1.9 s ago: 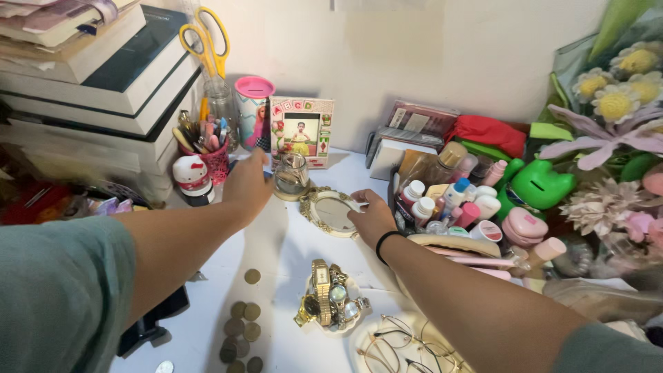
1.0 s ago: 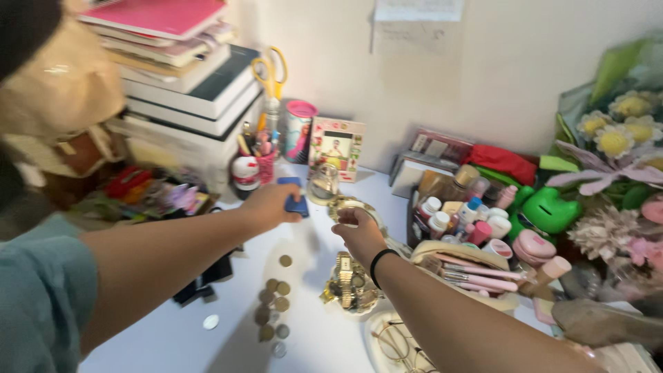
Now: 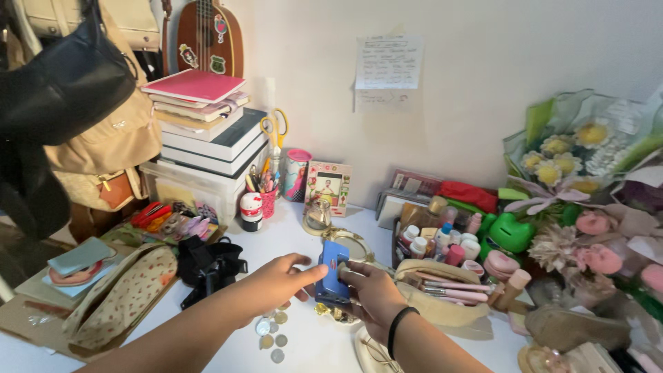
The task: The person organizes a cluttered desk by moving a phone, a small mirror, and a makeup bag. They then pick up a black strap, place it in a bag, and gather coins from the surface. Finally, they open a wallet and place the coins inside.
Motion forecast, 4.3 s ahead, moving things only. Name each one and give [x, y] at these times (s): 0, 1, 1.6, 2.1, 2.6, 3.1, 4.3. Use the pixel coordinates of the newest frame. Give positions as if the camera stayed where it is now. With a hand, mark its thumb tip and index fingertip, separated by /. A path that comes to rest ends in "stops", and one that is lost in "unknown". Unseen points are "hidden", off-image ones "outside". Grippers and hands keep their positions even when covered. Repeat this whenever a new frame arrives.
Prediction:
blue hole punch: [334, 271] [330, 271] [328, 247] [312, 215] [296, 211] [289, 207] [284, 208]
left hand: [326, 269]/[310, 265] [318, 265]/[325, 272] [324, 246]/[320, 253] [310, 218]/[311, 222] [301, 209]/[296, 209] [282, 234]/[287, 234] [327, 245]/[315, 249]
right hand: [345, 272]/[343, 265] [348, 272]/[340, 265] [349, 250]/[338, 244] [342, 226]/[337, 223] [353, 219]/[349, 215] [355, 225]/[350, 222] [375, 268]/[378, 261]

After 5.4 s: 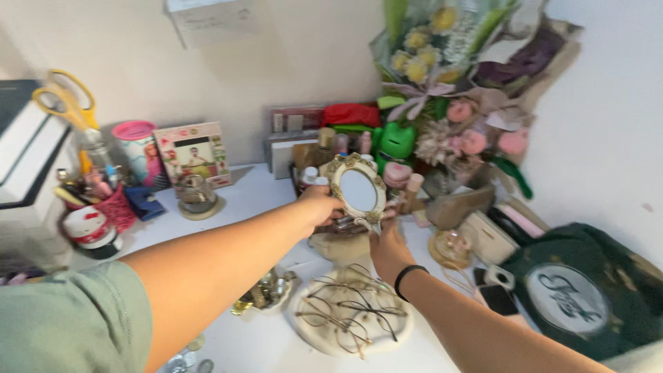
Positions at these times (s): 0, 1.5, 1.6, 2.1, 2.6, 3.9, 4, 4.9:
ornate cream hand mirror: [357, 191] [412, 230] [406, 220] [375, 200] [358, 192] [340, 208] [337, 207] [356, 206]
beige makeup bag with brushes: [342, 236] [342, 236] [342, 236] [357, 229] stops
left hand: [343, 203]/[344, 200] [382, 276]/[375, 276] [370, 251]/[369, 248] [343, 229]/[338, 212] [337, 230]/[337, 226] [338, 239]/[327, 220] [338, 244]/[330, 221] [346, 242]/[343, 238]
right hand: [372, 234]/[385, 226] [426, 277]/[436, 272] [423, 259]/[432, 245] [414, 218]/[417, 206] [401, 185]/[391, 175] [368, 205]/[347, 197] [371, 206]/[348, 201] [382, 240]/[379, 237]

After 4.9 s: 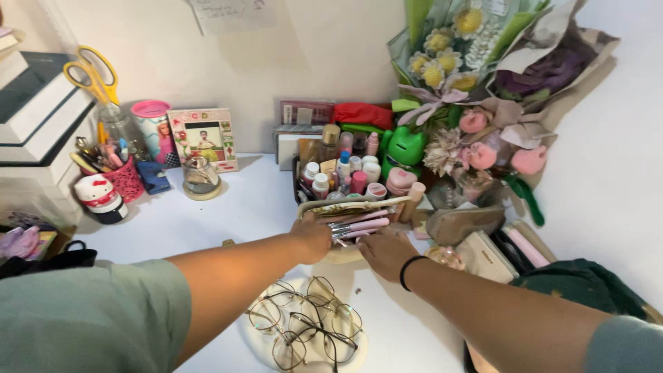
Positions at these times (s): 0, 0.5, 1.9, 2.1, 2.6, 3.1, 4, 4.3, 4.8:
small dish of watches: [243, 261] [243, 261] [220, 267] [196, 258] [154, 246] [186, 208] [244, 190] [208, 198] [154, 220]
white oval tray of eyeglasses: [306, 326] [306, 326] [303, 322] [287, 313] [257, 277] [248, 267] [246, 243] [244, 248] [240, 248]
left hand: [328, 244]/[328, 239] [275, 236]/[277, 218] [207, 256]/[204, 261] [180, 253]/[177, 257] [139, 255]/[138, 257] [171, 215]/[172, 216] [229, 193]/[230, 191] [195, 204]/[197, 203] [131, 230]/[131, 229]
right hand: [362, 248]/[361, 244] [347, 245]/[345, 229] [350, 339]/[357, 350] [331, 332]/[339, 347] [295, 287]/[305, 299] [289, 273]/[296, 279] [278, 246]/[287, 257] [278, 249]/[289, 262] [279, 263]/[284, 261]

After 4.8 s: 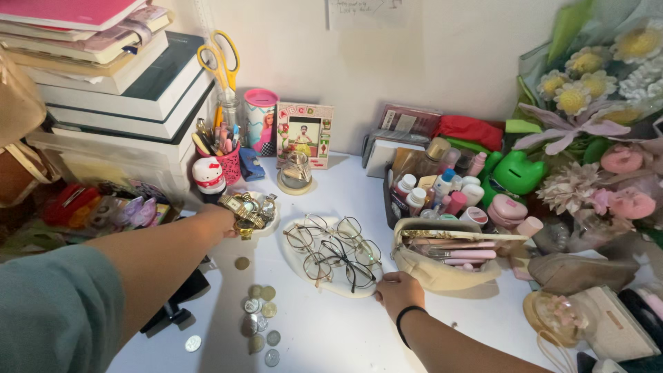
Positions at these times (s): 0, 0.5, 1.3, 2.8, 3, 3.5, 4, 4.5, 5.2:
white oval tray of eyeglasses: [331, 256] [333, 257] [335, 238] [337, 225] [337, 225] [340, 225] [336, 223] [340, 208] [342, 201]
small glass jar on wooden base: [296, 173] [296, 173] [296, 173] [287, 176] [286, 175] [287, 175] [289, 179] [284, 185] [282, 187]
left hand: [231, 219]/[230, 217] [263, 232]/[245, 224] [305, 215]/[289, 211] [289, 172]/[287, 151] [288, 167]/[284, 151] [286, 168]/[283, 152] [295, 185]/[297, 153] [281, 192]/[293, 176] [239, 181]/[243, 175]
right hand: [379, 284]/[381, 281] [383, 283]/[381, 287] [372, 258]/[377, 251] [336, 257]/[382, 221] [334, 257]/[380, 222] [336, 256]/[384, 224] [335, 253]/[378, 216] [336, 233]/[375, 204] [346, 232]/[380, 204]

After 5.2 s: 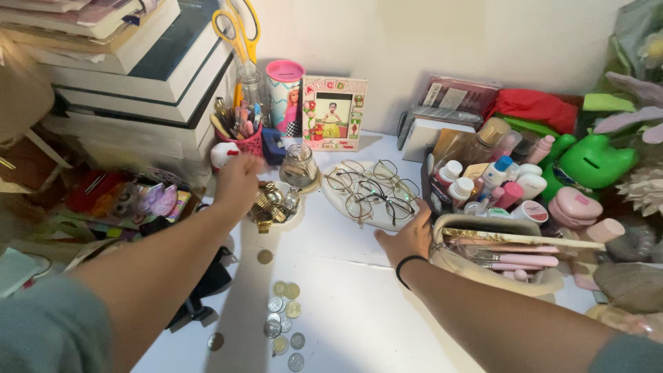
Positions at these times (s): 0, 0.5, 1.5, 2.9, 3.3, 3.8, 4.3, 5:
small dish of watches: [275, 203] [270, 209] [276, 218] [384, 141] [389, 145] [383, 146] [386, 145] [388, 145]
left hand: [255, 170]/[260, 163] [256, 200]/[246, 187] [258, 207]/[254, 211] [360, 133]/[359, 131] [369, 134]/[367, 130] [367, 136]/[364, 133] [369, 141]/[368, 138] [338, 93]/[347, 70]
right hand: [376, 234]/[418, 202] [376, 258]/[408, 225] [446, 327]/[468, 289] [432, 215]/[440, 199] [422, 209]/[428, 191] [415, 208]/[419, 190] [413, 188]/[412, 167] [413, 201]/[408, 184]

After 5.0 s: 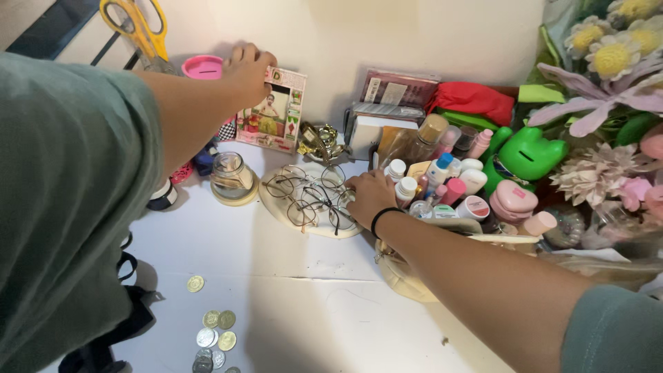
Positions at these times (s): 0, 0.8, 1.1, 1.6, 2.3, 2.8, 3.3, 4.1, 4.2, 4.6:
small glass jar on wooden base: [233, 178] [233, 178] [233, 178] [242, 184] [206, 174] [201, 181] [192, 190] stops
pink photo frame: [270, 110] [264, 123] stops
black strap with mount: [112, 326] [112, 326] [112, 326] [112, 326] [112, 326] [112, 326] [112, 326] [98, 308] [106, 306] [252, 274]
left hand: [266, 90]/[274, 64] [246, 92]/[263, 79] [238, 92]/[260, 80] [223, 143]/[203, 133] [235, 184]/[186, 167] [216, 209]/[175, 199] [223, 216]/[181, 206] [69, 370]/[54, 336] [67, 358]/[44, 326] [226, 370]/[177, 270]
right hand: [353, 206]/[348, 188] [361, 213]/[365, 182] [360, 216]/[364, 185] [355, 237]/[357, 203] [333, 231]/[333, 197] [324, 248]/[322, 214] [323, 256]/[322, 221] [315, 372]/[319, 317] outside/[329, 322] outside/[347, 366]

